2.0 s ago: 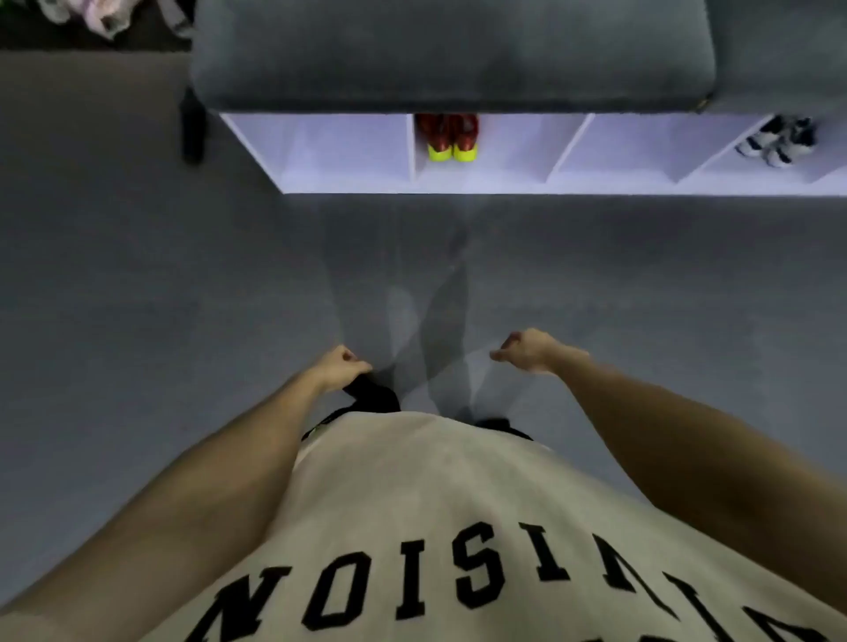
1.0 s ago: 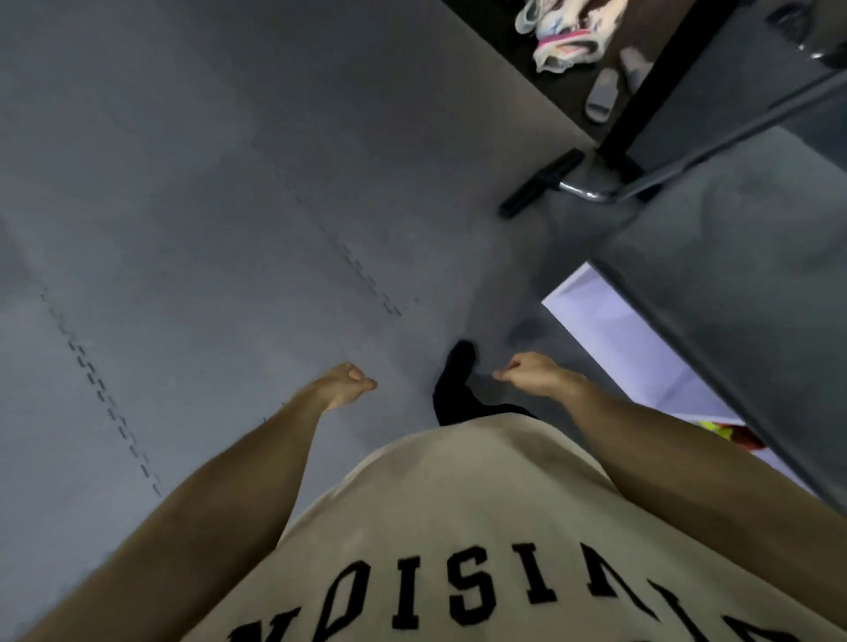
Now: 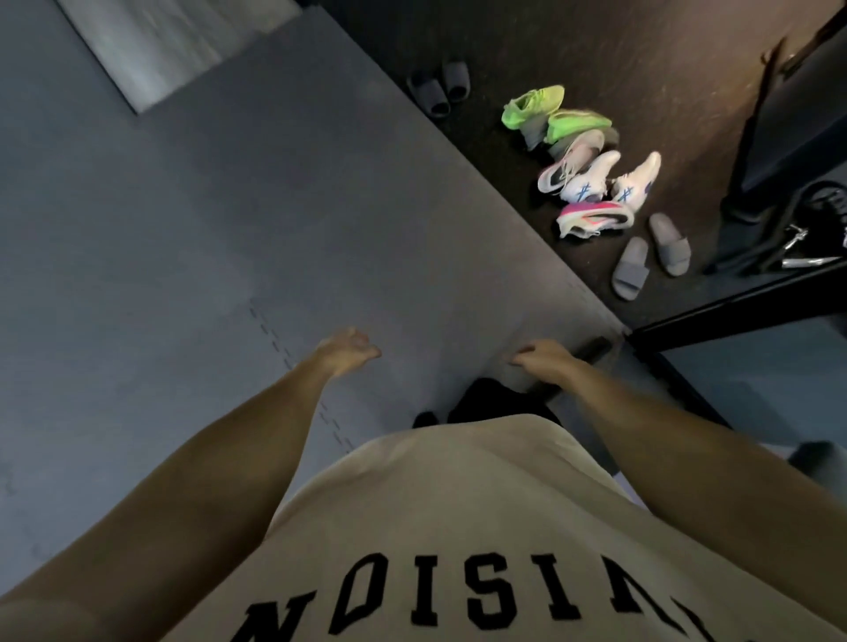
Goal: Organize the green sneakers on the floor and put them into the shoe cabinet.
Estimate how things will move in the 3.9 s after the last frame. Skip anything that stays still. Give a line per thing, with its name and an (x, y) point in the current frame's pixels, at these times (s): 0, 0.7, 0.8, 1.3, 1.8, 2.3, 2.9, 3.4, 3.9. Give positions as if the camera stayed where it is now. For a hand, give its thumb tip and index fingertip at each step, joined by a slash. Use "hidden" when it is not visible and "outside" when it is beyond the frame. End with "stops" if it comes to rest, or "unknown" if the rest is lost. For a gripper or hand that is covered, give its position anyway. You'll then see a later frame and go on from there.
neon green sneaker: (577, 124) (577, 124) (577, 124) (577, 124) (577, 124) (577, 124) (571, 124) (574, 112) (577, 80)
left hand: (382, 348)/(368, 343) (424, 96)/(411, 99) (426, 66)/(413, 69) outside outside (514, 78)/(516, 75) (518, 114)/(516, 111) (517, 105)/(523, 89) (501, 109)/(509, 101)
right hand: (502, 358)/(508, 360) (525, 100)/(531, 114) (523, 77)/(530, 94) outside/(551, 15) outside/(604, 4) (566, 105)/(569, 115) (555, 132)/(550, 140) (566, 113)/(562, 119) (563, 79)/(567, 81)

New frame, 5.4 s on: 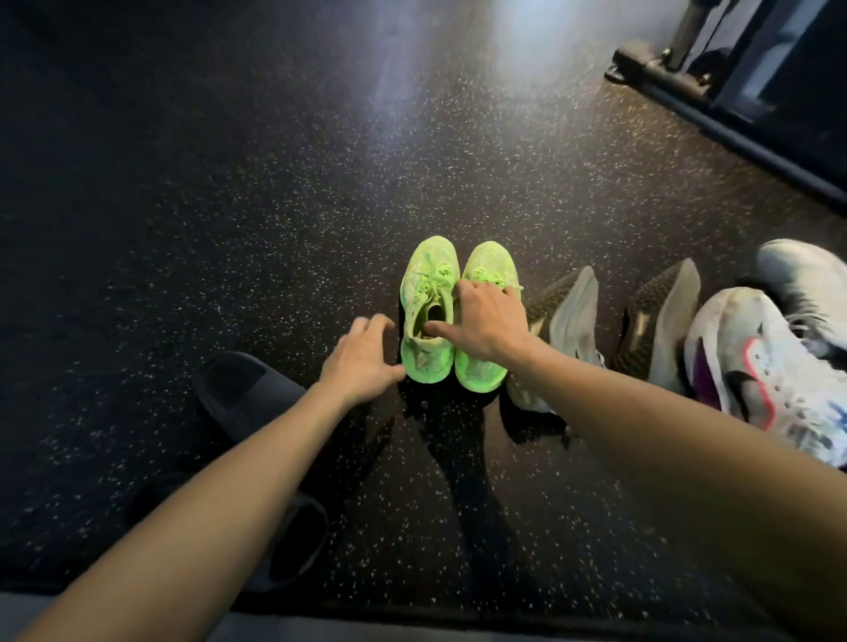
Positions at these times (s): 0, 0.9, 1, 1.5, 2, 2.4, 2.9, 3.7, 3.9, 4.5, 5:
dark gray sneaker: (561, 331) (561, 331) (561, 331) (572, 335) (576, 329) (572, 318) (622, 317) (747, 395) (733, 387) stops
dark gray sneaker: (658, 327) (658, 327) (658, 327) (658, 327) (662, 332) (655, 334) (651, 324) (760, 264) (722, 259) (571, 322) (558, 339)
left hand: (408, 366)/(392, 326) (433, 360)/(431, 348) (426, 358)/(428, 350) (583, 378)/(584, 347) (573, 413)/(594, 392) (570, 388)/(580, 372) (549, 375)/(566, 355) (649, 437)/(675, 411) (607, 422)/(624, 391) (501, 350)/(498, 337) (553, 397)/(557, 358)
right hand: (424, 321)/(458, 297) (479, 365)/(478, 357) (477, 368)/(476, 357) (633, 326)/(636, 325) (705, 396)/(717, 391) (663, 390)/(687, 394) (667, 357)/(685, 353) (752, 319)/(771, 300) (709, 313)/(727, 294) (563, 366)/(564, 352) (569, 388)/(595, 349)

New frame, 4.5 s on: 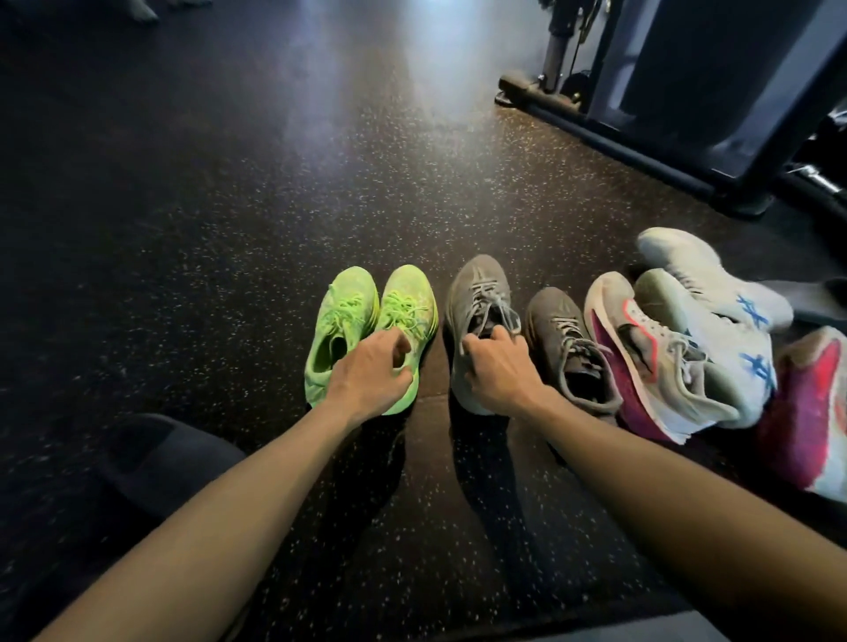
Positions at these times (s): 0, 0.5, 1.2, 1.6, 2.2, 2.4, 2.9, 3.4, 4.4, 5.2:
dark gray sneaker: (573, 353) (573, 353) (552, 361) (534, 354) (528, 350) stops
dark gray sneaker: (482, 327) (472, 345) (468, 349) (468, 345) (444, 334) stops
gray-pink sneaker: (648, 360) (648, 360) (648, 360) (648, 360) (655, 359) (664, 362) (704, 360) (771, 364) (779, 366) (715, 364)
gray-pink sneaker: (810, 410) (810, 410) (810, 410) (810, 410) (810, 410) outside (839, 410) outside (658, 311) (613, 360)
left hand: (411, 365)/(406, 353) (467, 401)/(467, 364) (468, 396)/(467, 373) (475, 399)/(470, 366) (657, 446)/(646, 393) (658, 444)/(636, 415) (690, 432)/(679, 413) (756, 438)/(748, 415) (570, 343)/(574, 331) (658, 423)/(636, 405)
right hand: (472, 371)/(471, 357) (478, 390)/(499, 349) (558, 407)/(550, 394) (530, 409)/(524, 383) (781, 394)/(805, 358) (806, 453)/outside (806, 483)/outside outside (669, 383)/(678, 360) (751, 436)/(760, 399)

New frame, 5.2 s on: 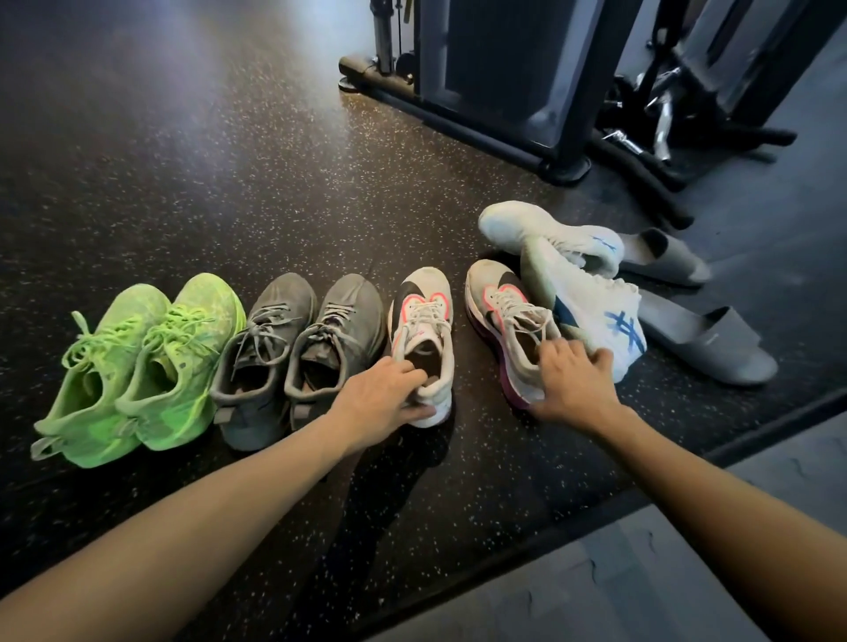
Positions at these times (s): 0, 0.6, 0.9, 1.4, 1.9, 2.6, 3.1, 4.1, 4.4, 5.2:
gray-pink sneaker: (513, 331) (487, 335) (474, 338) stops
white sneaker with blue stripes: (585, 304) (585, 304) (585, 304) (585, 304) (579, 298) (573, 322) (625, 329) (692, 317) (692, 317) (679, 319)
white sneaker with blue stripes: (549, 236) (549, 236) (549, 236) (549, 236) (539, 240) (599, 251) (696, 235) (586, 280) (569, 316) (557, 318)
left hand: (437, 405)/(419, 390) (474, 363)/(437, 362) (481, 315)/(456, 326) (616, 344)/(613, 312) (643, 356)/(653, 315) (560, 375)/(578, 341) (622, 384)/(636, 345) (621, 342)/(611, 286) (581, 365)/(585, 336) (593, 377)/(581, 349)
right hand: (530, 398)/(538, 361) (481, 396)/(483, 380) (519, 356)/(512, 329) (640, 270)/(637, 259) (598, 266)/(598, 235) (658, 249)/(660, 251) (771, 238)/(775, 259) (647, 285)/(654, 307) (611, 334)/(611, 350) (657, 386)/(657, 356)

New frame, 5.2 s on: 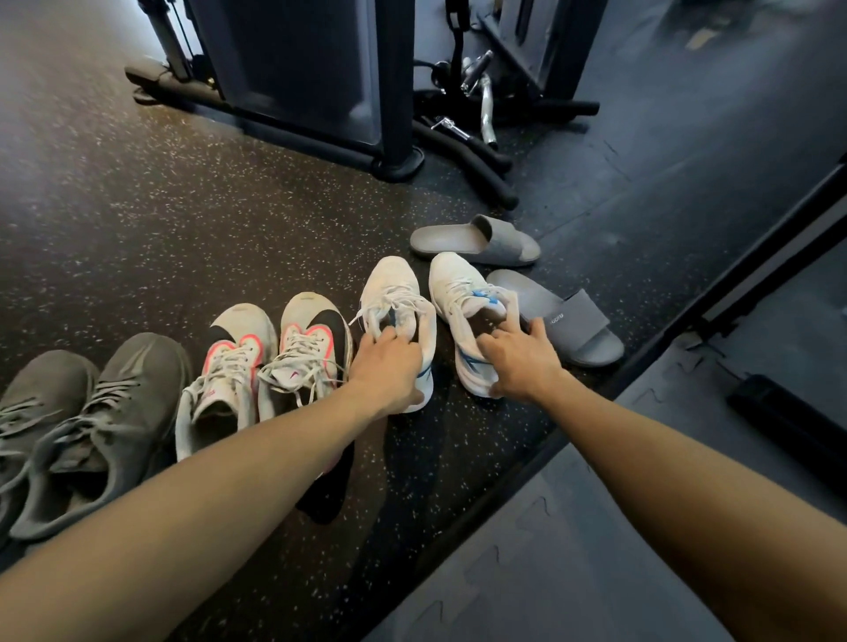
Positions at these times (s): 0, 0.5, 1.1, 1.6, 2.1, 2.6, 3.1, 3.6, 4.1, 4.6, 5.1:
white sneaker with blue stripes: (474, 322) (478, 304) hidden hidden hidden hidden hidden hidden hidden hidden hidden
white sneaker with blue stripes: (397, 328) (400, 311) hidden hidden hidden hidden hidden hidden hidden hidden hidden
right hand: (488, 384)/(485, 352) (473, 400)/(476, 353) unknown

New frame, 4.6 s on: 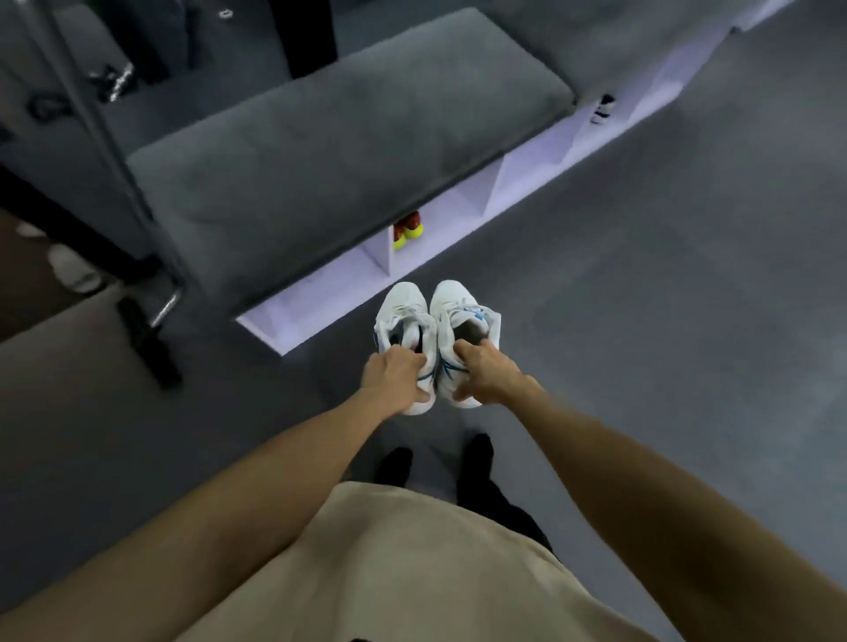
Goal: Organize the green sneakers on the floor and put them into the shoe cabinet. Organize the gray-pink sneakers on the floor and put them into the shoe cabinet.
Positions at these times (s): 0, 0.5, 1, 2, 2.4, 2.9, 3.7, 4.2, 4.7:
white sneaker with blue stripes: (463, 342) (396, 314) (347, 311) (298, 281) (301, 288) stops
white sneaker with blue stripes: (405, 345) (354, 341) (322, 331) (276, 295) (278, 303) stops
left hand: (429, 389)/(416, 373) (393, 368)/(375, 361) (346, 346)/(334, 342) (291, 304)/(278, 289) (311, 323)/(291, 311) (364, 362)/(338, 354) (410, 406)/(383, 417) (296, 496)/(290, 511) outside
right hand: (453, 395)/(458, 360) (412, 356)/(401, 331) (360, 337)/(351, 321) (306, 303)/(294, 284) (314, 318)/(304, 298) (366, 350)/(357, 333) (435, 375)/(423, 358) (319, 431)/(316, 418) (67, 545)/(81, 523)

